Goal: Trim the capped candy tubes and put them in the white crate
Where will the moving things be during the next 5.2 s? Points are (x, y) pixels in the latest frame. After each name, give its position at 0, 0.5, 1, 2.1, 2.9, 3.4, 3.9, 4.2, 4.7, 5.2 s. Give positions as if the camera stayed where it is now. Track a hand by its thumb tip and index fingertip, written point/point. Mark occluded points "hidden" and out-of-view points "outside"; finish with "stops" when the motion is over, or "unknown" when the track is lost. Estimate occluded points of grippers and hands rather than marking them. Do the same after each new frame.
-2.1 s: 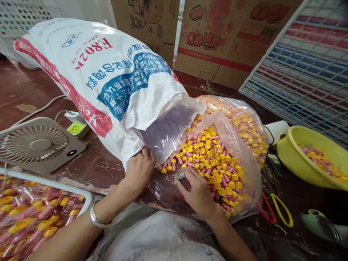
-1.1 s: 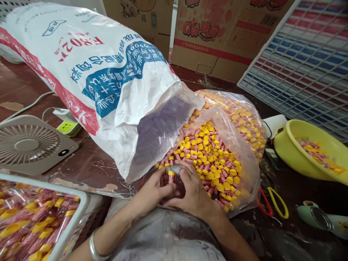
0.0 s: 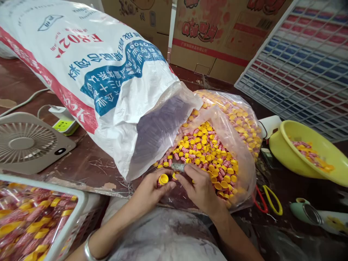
clear candy tube with yellow cap: (163, 180) (161, 169) hidden (158, 174) hidden hidden hidden hidden hidden hidden
clear candy tube with yellow cap: (174, 175) (169, 176) hidden (165, 179) hidden hidden hidden hidden hidden hidden
small yellow cap: hidden hidden hidden hidden hidden hidden (186, 165) (189, 166) outside hidden
left hand: (176, 181)/(178, 178) (176, 178)/(174, 177) (142, 160)/(148, 162) (176, 183)/(175, 186) unknown
right hand: (177, 176)/(178, 178) (163, 195)/(172, 169) (185, 162)/(188, 162) (163, 203)/(170, 173) (191, 176)/(190, 174) (195, 170)/(191, 173) (187, 169)/(190, 168) (188, 170)/(188, 167) (326, 146)/(343, 127) (179, 160)/(178, 159)

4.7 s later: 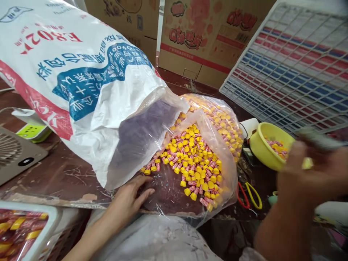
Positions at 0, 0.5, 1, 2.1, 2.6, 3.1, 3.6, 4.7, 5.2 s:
clear candy tube with yellow cap: hidden hidden (156, 185) (148, 183) (154, 182) (150, 175) (147, 170) hidden hidden
clear candy tube with yellow cap: hidden hidden hidden (168, 171) (164, 182) (159, 172) (154, 164) hidden hidden
left hand: (152, 187)/(154, 180) (156, 190)/(158, 182) (162, 187)/(161, 191) (157, 184)/(161, 176) (171, 184)/(165, 188) (155, 147)/(157, 146) (153, 166)/(159, 159) unknown
right hand: (289, 145)/(300, 129) (166, 164)/(165, 163) (146, 207)/(153, 178) (174, 174)/(176, 173) (152, 200)/(159, 173) (184, 168)/(183, 171) (190, 165)/(188, 170) (179, 179)/(183, 167) (183, 183)/(178, 183)

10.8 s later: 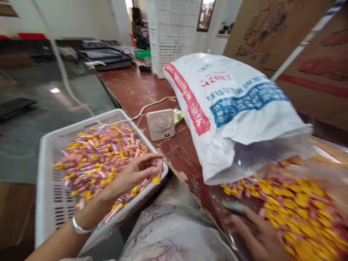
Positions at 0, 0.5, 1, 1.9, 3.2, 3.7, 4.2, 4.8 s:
clear candy tube with yellow cap: (158, 172) (212, 213) (206, 232) (199, 237) (197, 235) (195, 243) (194, 232) (195, 230)
left hand: (159, 169)/(163, 159) (219, 220)/(212, 212) (206, 240)/(207, 236) (200, 244)/(202, 240) (199, 241)/(202, 238) (194, 245)/(198, 243) (194, 236)/(197, 231) (196, 236)/(199, 230)
right hand: (227, 215)/(223, 211) (218, 219)/(231, 223) (225, 231)/(225, 240) (217, 239)/(224, 256) (210, 236)/(214, 245) (211, 244)/(217, 256) (209, 240)/(216, 249) (206, 237)/(211, 245)

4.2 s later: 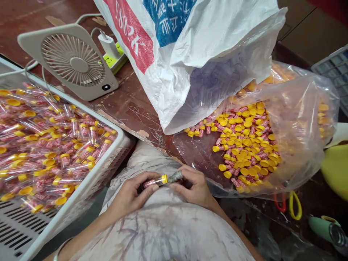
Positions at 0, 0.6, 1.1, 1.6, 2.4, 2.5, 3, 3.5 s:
right hand: (169, 184)/(177, 186) (167, 182)/(173, 184) (169, 182)/(173, 186) (171, 182)/(177, 181) (166, 178)/(174, 181) (168, 174)/(174, 180) (164, 187)/(166, 172) (168, 179)/(168, 170)

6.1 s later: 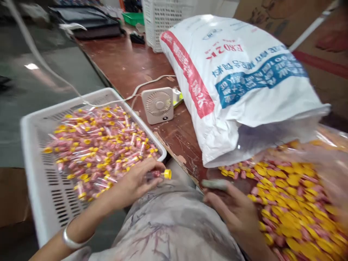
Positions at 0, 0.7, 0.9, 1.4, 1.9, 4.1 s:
clear candy tube with yellow cap: (161, 174) (200, 199) (200, 198) (198, 196) (201, 198) (204, 210)
left hand: (161, 177)/(165, 172) (197, 201)/(206, 195) (198, 202)/(205, 195) (196, 199)/(204, 192) (197, 202)/(207, 197) (215, 217)/(216, 209)
right hand: (205, 194)/(204, 192) (208, 203)/(201, 197) (210, 203)/(202, 196) (210, 202)/(208, 206) (207, 202)/(206, 203) unknown

